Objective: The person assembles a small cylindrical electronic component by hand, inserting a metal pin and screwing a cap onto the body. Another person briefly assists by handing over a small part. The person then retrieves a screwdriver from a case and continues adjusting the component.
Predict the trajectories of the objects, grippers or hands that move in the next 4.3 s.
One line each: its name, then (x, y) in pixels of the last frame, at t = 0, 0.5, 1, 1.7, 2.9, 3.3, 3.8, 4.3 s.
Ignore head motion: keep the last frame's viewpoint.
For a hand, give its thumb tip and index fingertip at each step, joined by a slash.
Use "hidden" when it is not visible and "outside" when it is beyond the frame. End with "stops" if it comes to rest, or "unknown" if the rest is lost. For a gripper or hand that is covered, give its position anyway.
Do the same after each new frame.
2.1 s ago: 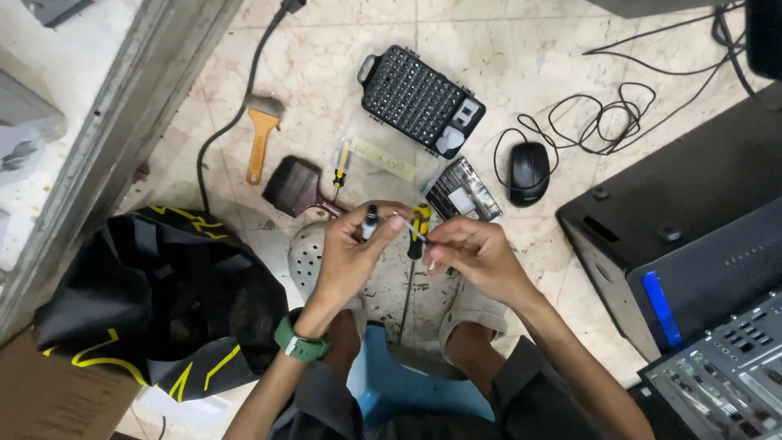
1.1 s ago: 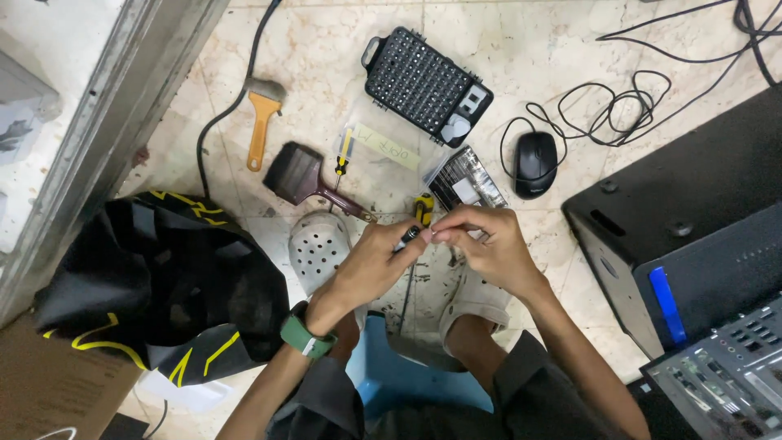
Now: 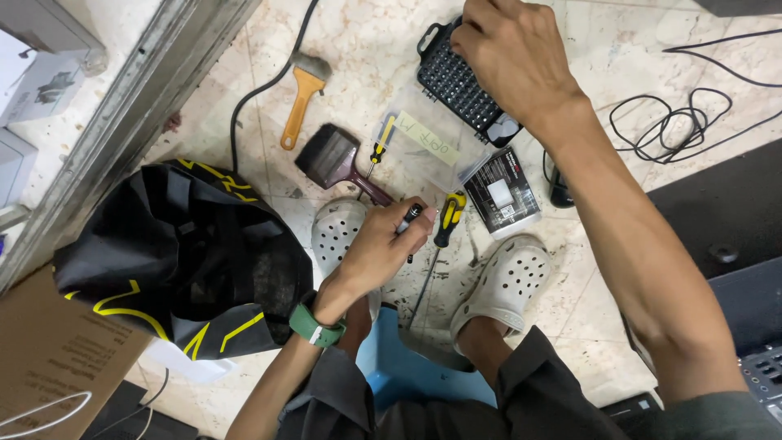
black and silver precision screwdriver handle: (408, 219) (410, 223) (397, 237) (404, 232) (440, 340) (457, 331) (472, 314) (479, 316)
metal extension shaft with black collar: hidden (420, 254) (423, 230) (448, 215) (550, 290) (570, 299) (604, 304) (607, 286)
small silver socket bit: hidden hidden hidden hidden (507, 333) (521, 327) (536, 311) (540, 312)
left hand: (434, 210)/(425, 235) (436, 214)/(433, 237) (415, 193)/(425, 218) (413, 182)/(441, 192) (515, 344)/(532, 330) (528, 343)/(544, 325) (536, 327)/(553, 301) (543, 327)/(559, 304)
right hand: (462, 35)/(475, 45) (494, 47)/(478, 63) unknown

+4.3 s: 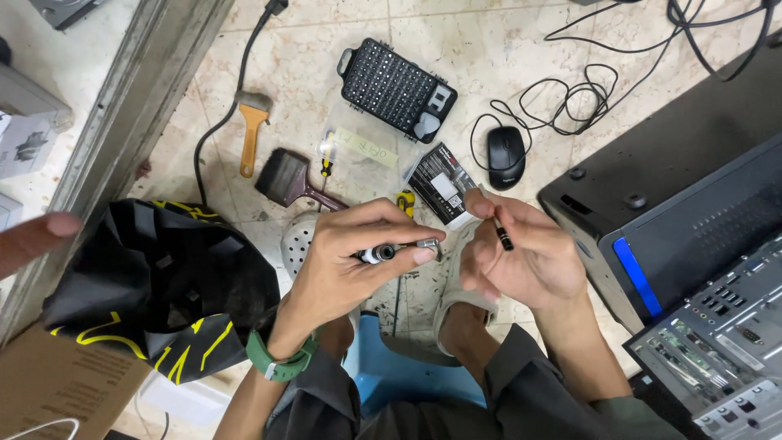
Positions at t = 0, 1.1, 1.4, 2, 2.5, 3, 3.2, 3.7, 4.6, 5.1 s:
black and silver precision screwdriver handle: (376, 254) (369, 257) (377, 261) (383, 268) (397, 266) (395, 262) (397, 259) (395, 254) (348, 229) (348, 227)
metal extension shaft with black collar: (495, 220) (498, 221) (486, 222) (467, 262) (441, 263) (432, 250) (452, 245) (480, 220) (472, 137) (453, 181)
small silver socket bit: (426, 243) (419, 245) (428, 254) (436, 262) (446, 259) (440, 257) (443, 256) (439, 248) (423, 215) (416, 202)
left hand: (432, 255)/(441, 233) (425, 255)/(435, 234) (431, 267)/(440, 242) (436, 276)/(447, 248) (441, 277)/(457, 249) (439, 271)/(447, 254) (441, 269)/(453, 252) (440, 261)/(447, 250) (349, 186)/(359, 190) (373, 197)/(387, 192)
right hand: (499, 215)/(490, 224) (496, 237)/(469, 230) (483, 248)/(474, 231) (481, 267)/(475, 255) (478, 266)/(466, 261) (458, 251)/(443, 239) (453, 258)/(457, 238) (457, 248)/(447, 236) (446, 150)/(441, 150) (419, 202)/(417, 196)

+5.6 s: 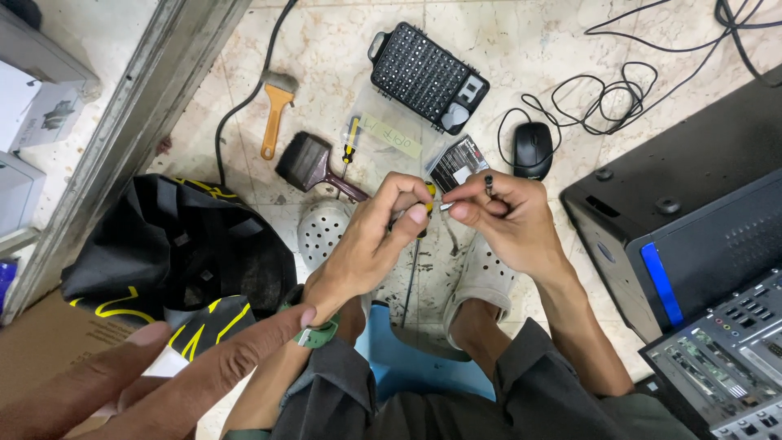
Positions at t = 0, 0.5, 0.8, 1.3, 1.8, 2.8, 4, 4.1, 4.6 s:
black and silver precision screwdriver handle: (380, 216) (383, 215) (372, 216) (382, 228) (384, 232) (377, 225) (385, 216) stops
metal extension shaft with black collar: (489, 187) (489, 209) (478, 217) (465, 223) (469, 220) (494, 215) (513, 200) (513, 201) (556, 177)
small silver socket bit: (446, 207) (442, 218) (437, 220) (444, 224) (446, 223) (448, 226) (466, 221) stops
left hand: (423, 211)/(431, 199) (442, 222)/(443, 206) (431, 222)/(431, 210) (444, 232)/(443, 219) (446, 234)/(447, 219) (453, 233)/(434, 221) (456, 226)/(427, 221) (456, 229)/(428, 221) (457, 225)/(428, 215)
right hand: (450, 210)/(448, 202) (444, 230)/(445, 215) (487, 226)/(467, 195) (469, 230)/(468, 211) (469, 223)/(467, 205) (494, 221)/(539, 202) (488, 217)/(509, 198) (488, 219)/(509, 198) (524, 186)/(511, 179)

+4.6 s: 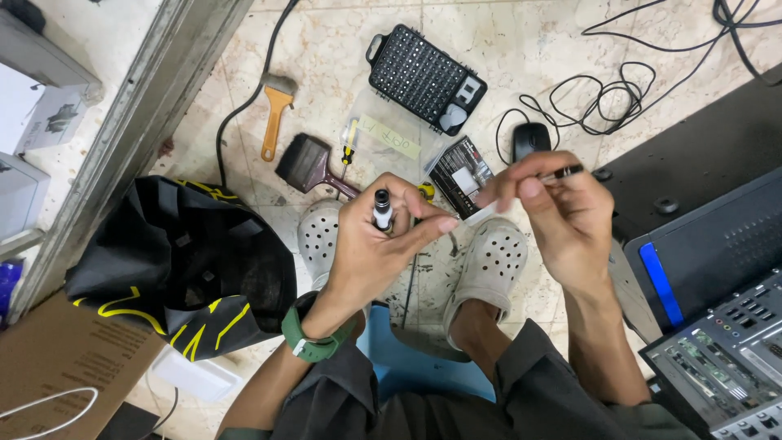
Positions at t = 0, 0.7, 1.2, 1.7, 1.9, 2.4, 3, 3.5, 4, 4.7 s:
black and silver precision screwdriver handle: (382, 211) (407, 214) (440, 245) (448, 268) (448, 272) (409, 237) (401, 237) (222, 312) outside outside
metal extension shaft with black collar: (550, 177) (507, 222) (550, 204) (551, 205) (550, 205) (551, 204) (548, 203) (562, 210) outside hidden
small silver socket bit: (464, 225) (467, 229) (518, 215) (519, 216) (518, 216) (519, 214) (516, 212) (527, 222) outside outside
left hand: (452, 225)/(423, 215) (456, 231)/(450, 215) (452, 255)/(486, 241) (447, 273)/(486, 269) (443, 276)/(486, 272) (409, 217)/(428, 202) (388, 198)/(426, 198) (191, 333)/(238, 280) outside outside
right hand: (518, 187)/(505, 180) (465, 239)/(466, 223) (516, 217)/(508, 204) (517, 219)/(512, 207) (519, 221)/(516, 210) (518, 219)/(510, 206) (517, 216)/(508, 205) (528, 228)/(527, 210) outside outside

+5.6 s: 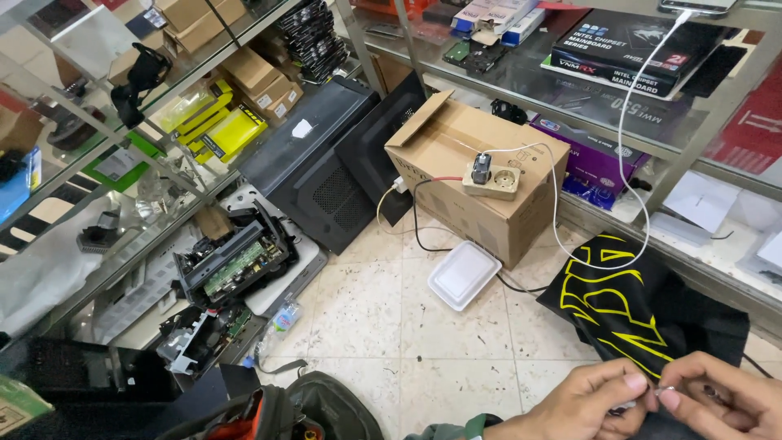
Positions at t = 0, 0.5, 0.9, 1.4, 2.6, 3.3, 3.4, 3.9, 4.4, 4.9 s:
black and silver precision screwdriver handle: (624, 406) (624, 407) (623, 405) (623, 405) (626, 405) (623, 378) (618, 378) (608, 374) (593, 378) (593, 377)
metal extension shaft with black collar: (711, 392) (709, 392) (708, 392) (707, 390) (704, 388) (695, 397) (696, 397) (704, 399) (727, 439) (738, 437)
small silver socket bit: (663, 390) (663, 390) (661, 390) (661, 389) (655, 383) (660, 386) (661, 386) (665, 388) (639, 409) (654, 407)
left hand: (641, 378)/(651, 406) (640, 378)/(650, 406) (640, 377)/(649, 405) (640, 376)/(650, 404) (643, 375)/(651, 401) (651, 381)/(658, 397) (649, 383)/(655, 394) (650, 381)/(653, 399) (626, 394)/(638, 403) (641, 396)/(636, 409)
right hand: (662, 395)/(659, 402) (659, 394)/(656, 404) (659, 393)/(657, 401) (656, 393)/(655, 401) (658, 391)/(655, 400) (657, 395)/(642, 400) (656, 390)/(643, 397) (664, 389)/(656, 386) (640, 412)/(641, 394) (657, 420)/(650, 395)

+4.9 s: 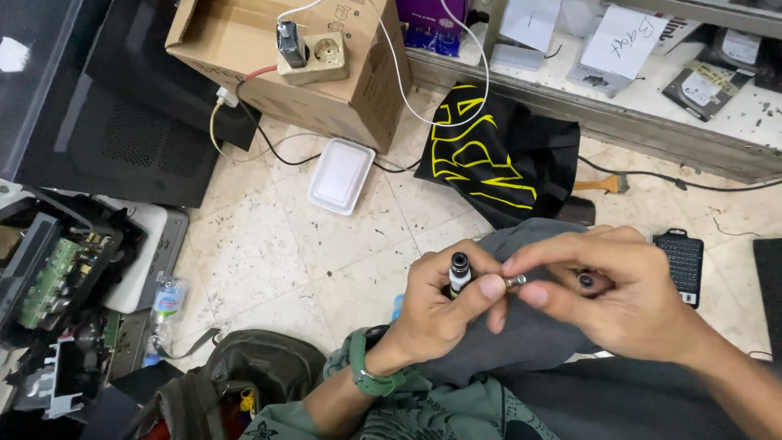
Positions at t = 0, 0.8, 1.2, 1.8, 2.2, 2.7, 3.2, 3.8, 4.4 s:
black and silver precision screwdriver handle: (458, 275) (461, 276) (459, 303) (459, 313) (460, 299) (457, 298) (445, 284) (456, 297) (473, 320)
metal extension shaft with black collar: (585, 281) (596, 281) (615, 342) (621, 339) (629, 248) (624, 277) (569, 294) (593, 250) (605, 261)
small silver socket bit: (516, 281) (515, 290) (519, 296) (525, 304) (529, 309) (531, 317) (523, 291) (547, 276) (562, 289)
left hand: (502, 280)/(502, 288) (507, 284)/(513, 279) (509, 333)/(518, 318) (515, 340)/(524, 319) (526, 311)/(536, 297) (529, 318)/(533, 300) (525, 303)/(514, 290) (531, 290)/(543, 284) (542, 301)/(553, 291)
right hand: (521, 291)/(511, 269) (513, 298)/(512, 274) (530, 335)/(510, 318) (532, 343)/(515, 329) (626, 248)/(559, 266) (635, 290)/(571, 308) (539, 265)/(516, 271) (556, 274)/(534, 271) (561, 281)/(546, 280)

